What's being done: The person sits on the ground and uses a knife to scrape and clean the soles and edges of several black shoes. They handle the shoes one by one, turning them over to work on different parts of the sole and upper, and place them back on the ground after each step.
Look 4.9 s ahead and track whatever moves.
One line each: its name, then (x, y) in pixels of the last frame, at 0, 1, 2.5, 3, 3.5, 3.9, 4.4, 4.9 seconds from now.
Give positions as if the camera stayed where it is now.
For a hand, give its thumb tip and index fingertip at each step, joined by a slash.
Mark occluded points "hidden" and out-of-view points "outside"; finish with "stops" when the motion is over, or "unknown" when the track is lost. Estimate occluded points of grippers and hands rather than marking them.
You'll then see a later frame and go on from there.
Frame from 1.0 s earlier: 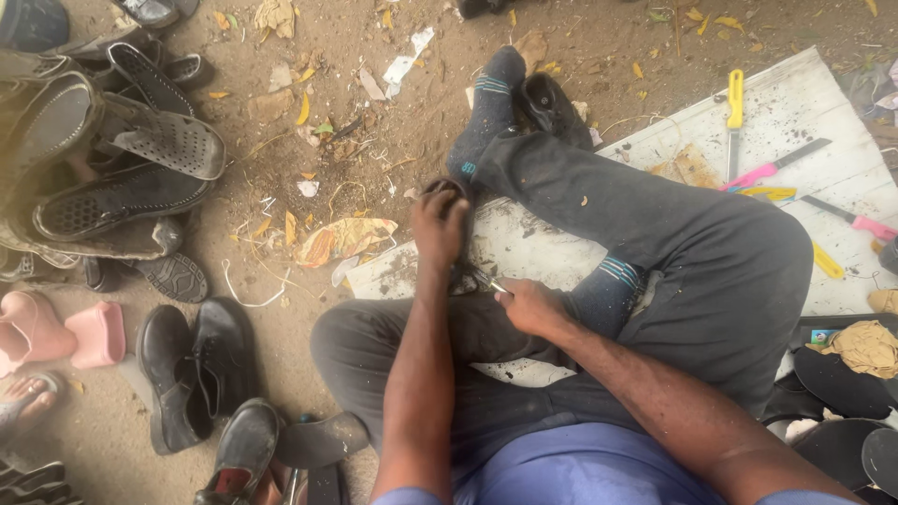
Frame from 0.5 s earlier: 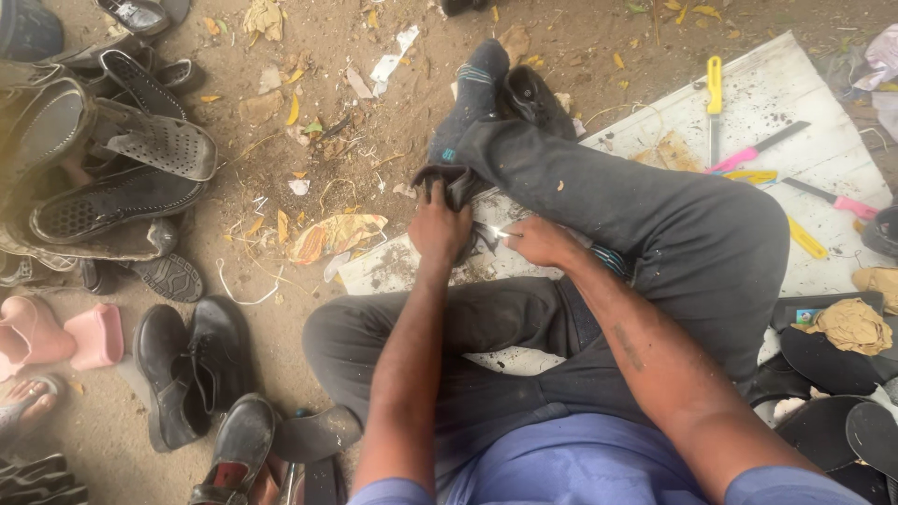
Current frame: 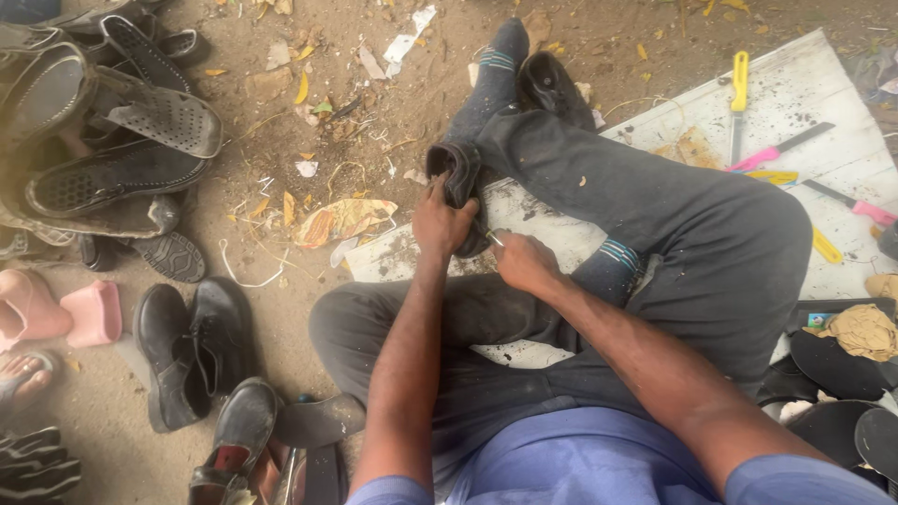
black shoe upper: (456, 191) (439, 198) (409, 211) (410, 217) (419, 219) (385, 256) (497, 197) (474, 238)
knife with steel blade: (495, 240) (476, 282) (459, 211) (470, 244) (479, 255) (512, 280) (528, 236) (478, 280)
left hand: (473, 200)/(441, 170) (429, 183)/(442, 190) (419, 180)/(413, 183) (418, 187)/(415, 194) (439, 196)/(433, 205) (359, 225)/(358, 229) (488, 169)/(478, 162) (423, 220)/(435, 229)
right hand: (493, 246)/(497, 247) (476, 310)/(485, 300) (469, 229)/(468, 215) (481, 258)/(479, 247) (494, 261)/(482, 253) (518, 288)/(510, 276) (526, 235)/(522, 207) (518, 286)/(516, 281)

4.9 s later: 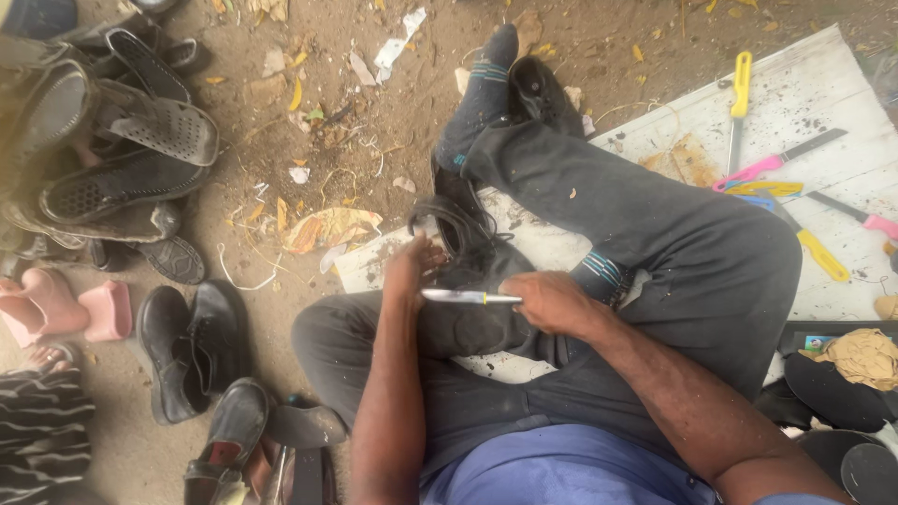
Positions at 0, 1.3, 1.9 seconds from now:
knife with steel blade: (470, 297) (493, 223) (489, 218)
left hand: (418, 233)/(432, 241) (338, 239)/(308, 238) (483, 264)/(477, 269)
right hand: (511, 304)/(508, 299) (501, 270)/(519, 262) (495, 265)/(514, 260)

